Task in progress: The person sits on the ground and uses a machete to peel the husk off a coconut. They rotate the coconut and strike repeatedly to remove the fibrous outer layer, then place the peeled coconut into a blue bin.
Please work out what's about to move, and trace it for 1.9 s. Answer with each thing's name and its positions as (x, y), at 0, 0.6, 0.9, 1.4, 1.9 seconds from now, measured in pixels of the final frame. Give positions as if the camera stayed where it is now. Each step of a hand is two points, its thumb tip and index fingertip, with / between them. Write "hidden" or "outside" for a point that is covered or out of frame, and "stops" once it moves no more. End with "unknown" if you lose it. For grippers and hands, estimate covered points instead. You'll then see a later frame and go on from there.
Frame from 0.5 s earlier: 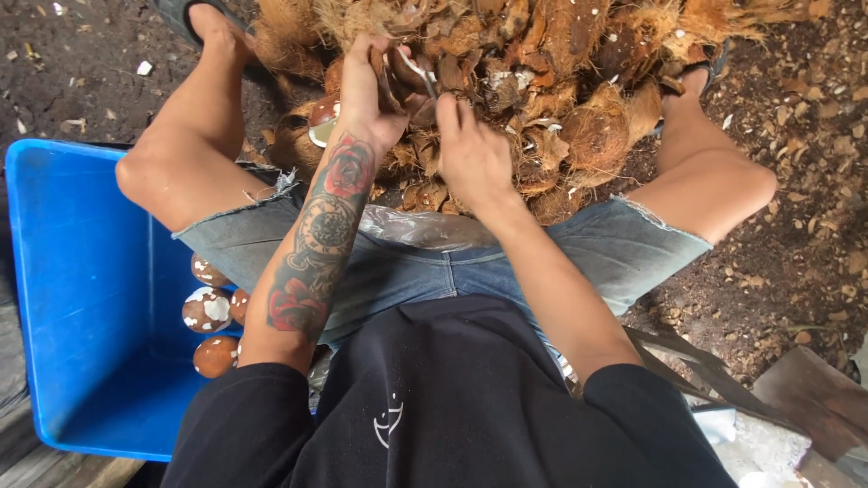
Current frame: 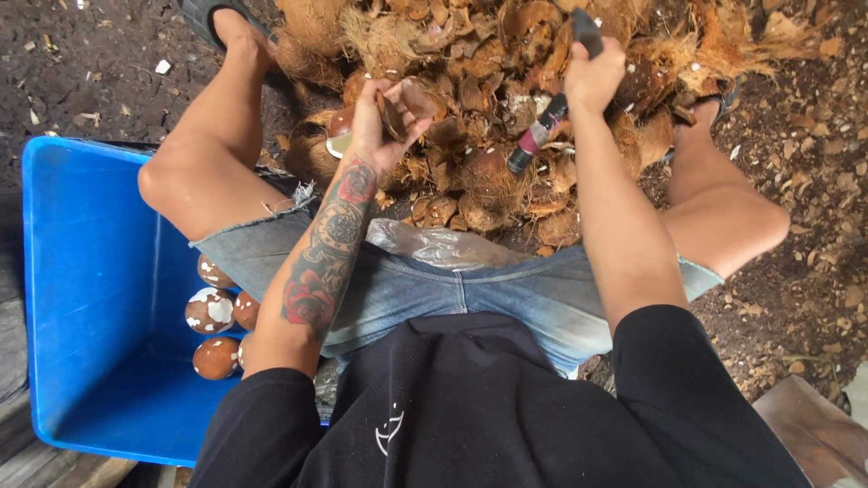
brown coconut shell piece: (404, 108) (432, 100) (452, 98) hidden hidden
broken peeled coconut: (340, 133) (340, 133) (340, 133) (359, 133) (381, 110)
white coconut flesh sliver: (406, 89) (451, 93) (478, 109) (490, 91) (433, 117)
left hand: (390, 82)/(412, 83) (429, 73)/(445, 68) (449, 88)/(447, 83) (385, 114)/(336, 94) (372, 76)/(390, 92)
right hand: (577, 48)/(590, 42) (449, 109)/(457, 100) (462, 106)/(466, 109) (494, 104)/(499, 90) (434, 136)/(433, 118)

